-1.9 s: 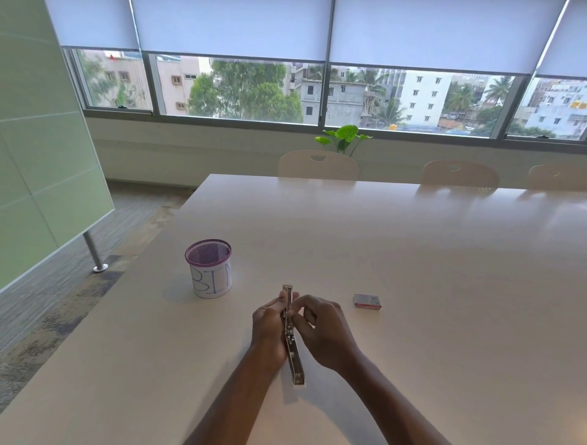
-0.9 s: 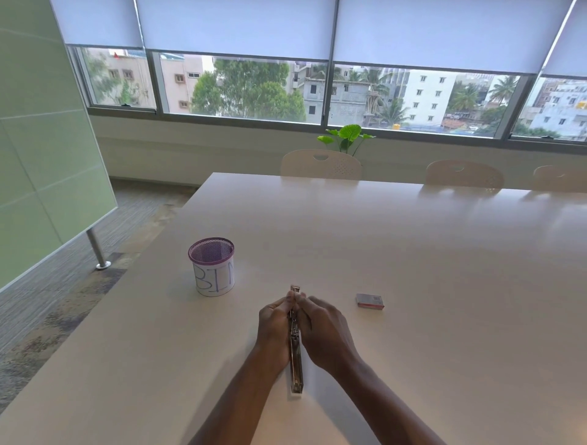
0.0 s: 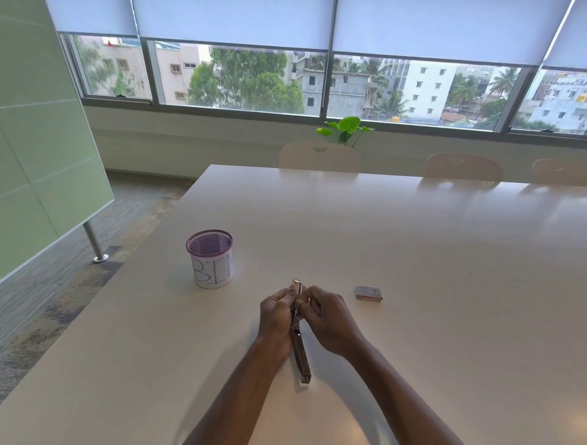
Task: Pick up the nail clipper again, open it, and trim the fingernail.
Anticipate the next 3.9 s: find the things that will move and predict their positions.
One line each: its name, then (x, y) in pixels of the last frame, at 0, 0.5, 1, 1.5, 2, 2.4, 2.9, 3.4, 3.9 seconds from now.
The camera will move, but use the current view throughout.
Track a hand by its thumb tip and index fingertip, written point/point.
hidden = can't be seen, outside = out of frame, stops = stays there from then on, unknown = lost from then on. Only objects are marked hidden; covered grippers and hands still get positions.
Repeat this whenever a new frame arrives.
left hand: (297, 286)/(309, 290) (287, 284)/(299, 284) (287, 284)/(300, 283) (287, 284)/(301, 284) (279, 286)/(292, 284) stops
right hand: (299, 302)/(303, 310) (300, 306)/(309, 321) (343, 312)/(333, 306) (330, 306)/(332, 316) (325, 299)/(327, 301) (315, 291)/(305, 291) (310, 302)/(305, 301) (296, 294)/(294, 296) (294, 302)/(289, 302)

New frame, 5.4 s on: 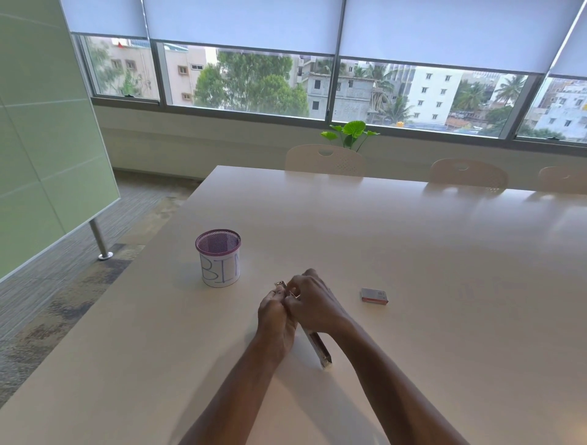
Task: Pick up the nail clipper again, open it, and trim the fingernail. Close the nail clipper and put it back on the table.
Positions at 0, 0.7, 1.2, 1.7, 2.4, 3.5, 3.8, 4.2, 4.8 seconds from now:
small metal stapler: (308, 330) (306, 325) (304, 325) (305, 325) (296, 316) (316, 282) (323, 282) (327, 282) (327, 278)
left hand: (284, 291)/(294, 287) (288, 291)/(297, 286) (285, 288)/(297, 285) (287, 290)/(302, 285) (280, 286)/(290, 283) (280, 289)/(288, 277) (268, 300)/(268, 284) stops
right hand: (291, 292)/(287, 288) (294, 292)/(294, 273) (305, 284)/(302, 283) (295, 290)/(301, 290) (324, 341)/(302, 310) (298, 284)/(313, 284) (312, 277)/(318, 269) (319, 276)/(322, 281) (322, 275)/(322, 279)

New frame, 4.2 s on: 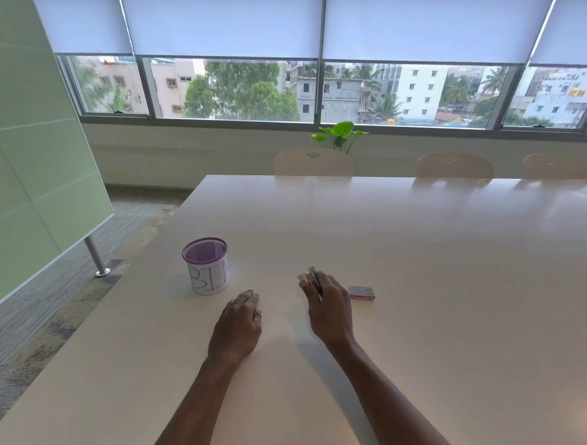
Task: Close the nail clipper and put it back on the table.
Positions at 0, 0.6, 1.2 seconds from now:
small metal stapler: (313, 282) (312, 278) (310, 302)
right hand: (304, 277)/(308, 282) (307, 276)/(308, 279) (308, 304)/(320, 308)

